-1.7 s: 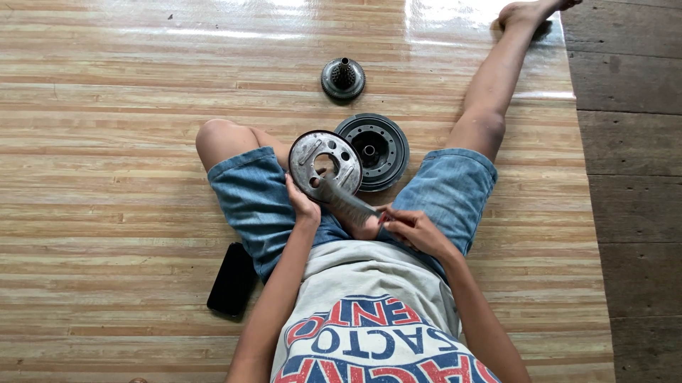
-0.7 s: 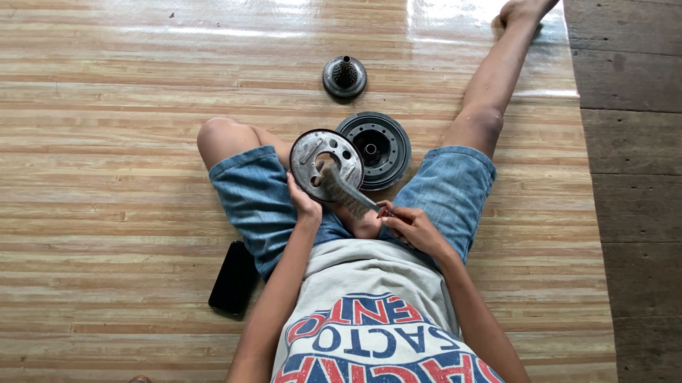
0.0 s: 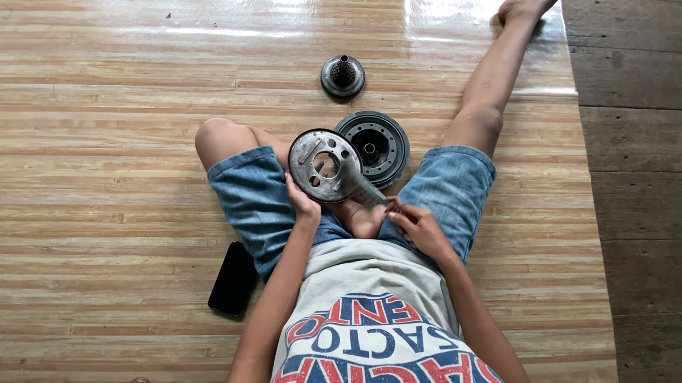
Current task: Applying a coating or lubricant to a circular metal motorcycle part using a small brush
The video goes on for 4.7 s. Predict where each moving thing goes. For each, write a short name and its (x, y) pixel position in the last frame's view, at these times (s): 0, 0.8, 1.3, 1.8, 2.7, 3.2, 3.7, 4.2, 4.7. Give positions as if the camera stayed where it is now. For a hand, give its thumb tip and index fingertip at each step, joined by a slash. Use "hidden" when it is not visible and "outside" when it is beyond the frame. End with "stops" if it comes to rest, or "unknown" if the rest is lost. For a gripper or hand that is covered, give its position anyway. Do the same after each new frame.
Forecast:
small brush with red handle: (364, 186) (325, 173) (317, 174) (330, 157) (332, 158) (338, 150) (335, 153) (329, 164) (324, 169)
left hand: (283, 170)/(291, 163) (280, 171)/(288, 159) (284, 169)/(294, 158) (296, 167)/(294, 163) (317, 171)/(297, 163) (321, 182)/(298, 159) (319, 174)/(302, 158) (297, 167)/(296, 162) (289, 167)/(296, 161)
right hand: (394, 215)/(390, 212) (356, 200)/(355, 179) (345, 194)/(345, 172) (356, 183)/(356, 161) (354, 190)/(350, 169) (358, 181)/(357, 158) (358, 184)/(356, 161) (351, 197)/(347, 174) (346, 201)/(345, 177)

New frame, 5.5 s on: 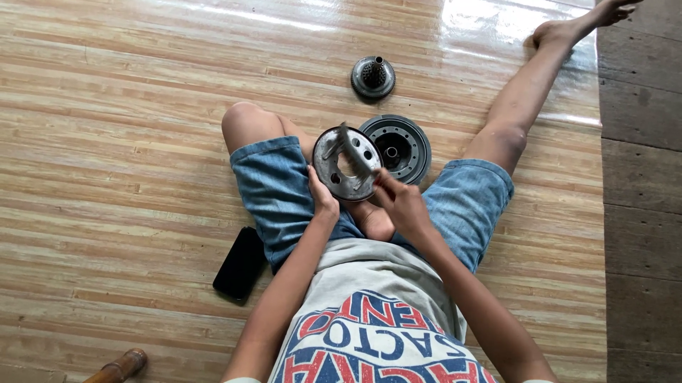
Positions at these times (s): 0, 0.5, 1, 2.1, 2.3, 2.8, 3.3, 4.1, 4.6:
small brush with red handle: (358, 157) (363, 159) (359, 164) (348, 176) (356, 160) (363, 158) stops
right hand: (372, 191)/(375, 171) (380, 187)/(381, 173) (380, 193)/(380, 179) (369, 202)/(370, 190) (373, 187)/(375, 176) stops

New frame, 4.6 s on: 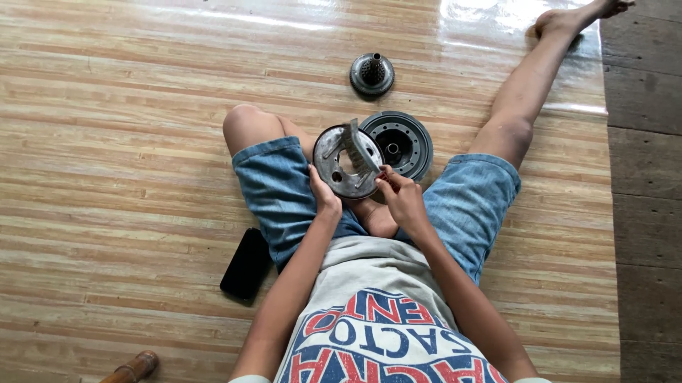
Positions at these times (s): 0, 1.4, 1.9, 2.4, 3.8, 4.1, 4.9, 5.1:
small brush with red handle: (364, 152) (358, 157) (359, 159) (354, 160) (346, 172) (355, 155) (353, 166) (355, 157)
right hand: (376, 183)/(381, 169) (371, 187)/(374, 170) (371, 189)/(375, 176) (366, 193)/(367, 177) (356, 206)/(359, 186) (368, 186)/(372, 171) (368, 200)/(370, 183) (370, 190)/(372, 175)

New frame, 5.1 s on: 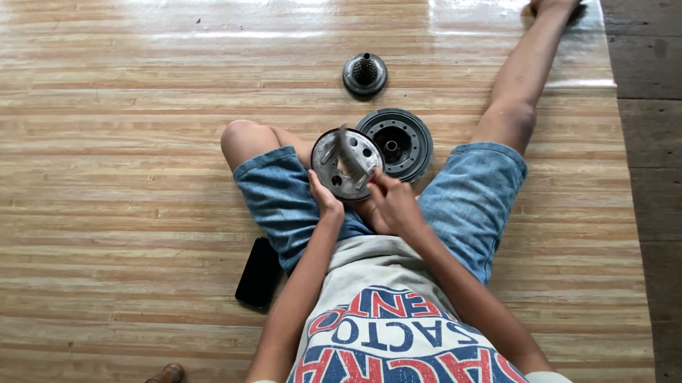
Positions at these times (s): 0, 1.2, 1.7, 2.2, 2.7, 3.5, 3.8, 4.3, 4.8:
round silver metal plate with holes: (347, 164) (346, 163) (341, 166) (331, 178) (336, 171) (338, 177) stops
small brush with red handle: (352, 156) (345, 170) (339, 176) (336, 187) (342, 180) (350, 172) (346, 182) (353, 170) (349, 169)
left hand: (308, 167)/(307, 164) (307, 167)/(307, 164) (311, 167)/(306, 162) (304, 179)/(292, 176) (309, 171)/(302, 166) (296, 178)/(299, 175) stops
right hand: (369, 187)/(371, 172) (360, 203)/(362, 185) (356, 204)/(360, 187) (357, 210)/(358, 193) (360, 205)/(362, 187) (372, 204)/(373, 185) (370, 210)/(373, 192) (373, 201)/(375, 187) (366, 200)/(368, 181)

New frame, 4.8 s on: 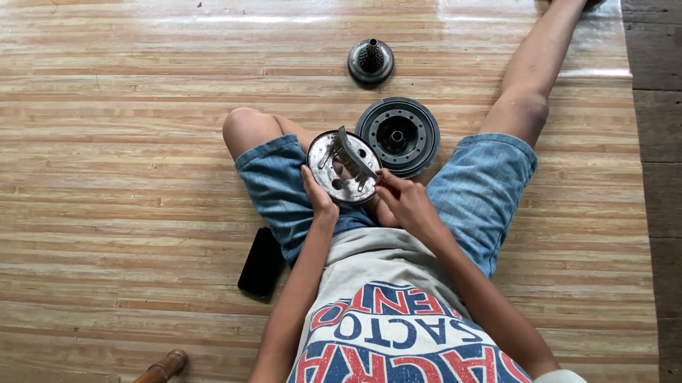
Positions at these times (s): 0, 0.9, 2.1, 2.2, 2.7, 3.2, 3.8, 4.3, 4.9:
small brush with red handle: (357, 159) (347, 169) (343, 170) (348, 161) (347, 170) (348, 180) (352, 159) (353, 157) (341, 160)
right hand: (374, 191)/(377, 171) (366, 201)/(369, 183) (364, 203)/(366, 184) (366, 194)/(367, 175) (365, 201)/(369, 185) (369, 213)/(370, 193) (369, 192)/(371, 174) (370, 191)/(372, 172) (361, 193)/(362, 174)

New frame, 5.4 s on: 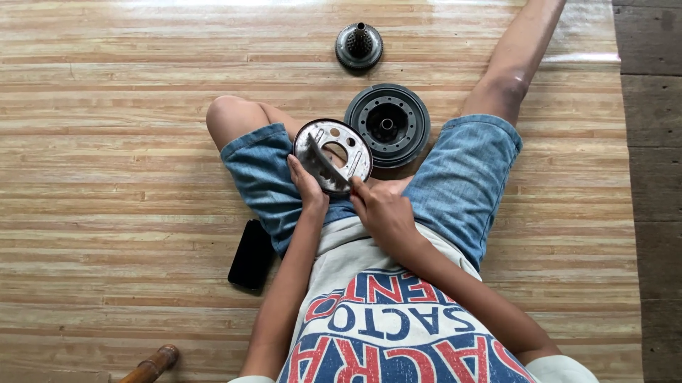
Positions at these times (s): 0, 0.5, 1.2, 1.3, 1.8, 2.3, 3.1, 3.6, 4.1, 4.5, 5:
small brush with red handle: (328, 165) (334, 170) (335, 166) (333, 157) (329, 171) (337, 148) (332, 167) (338, 159) (339, 155) (332, 161) (333, 158)
right hand: (352, 196)/(353, 178) (357, 204)/(357, 181) (361, 196)/(363, 177) (355, 191)/(360, 172) (356, 204)/(356, 182) (355, 182)/(357, 164) (356, 199)/(358, 178) (357, 193)/(360, 173) (359, 187)/(364, 167) (353, 194)/(357, 174) (360, 192)/(359, 169)

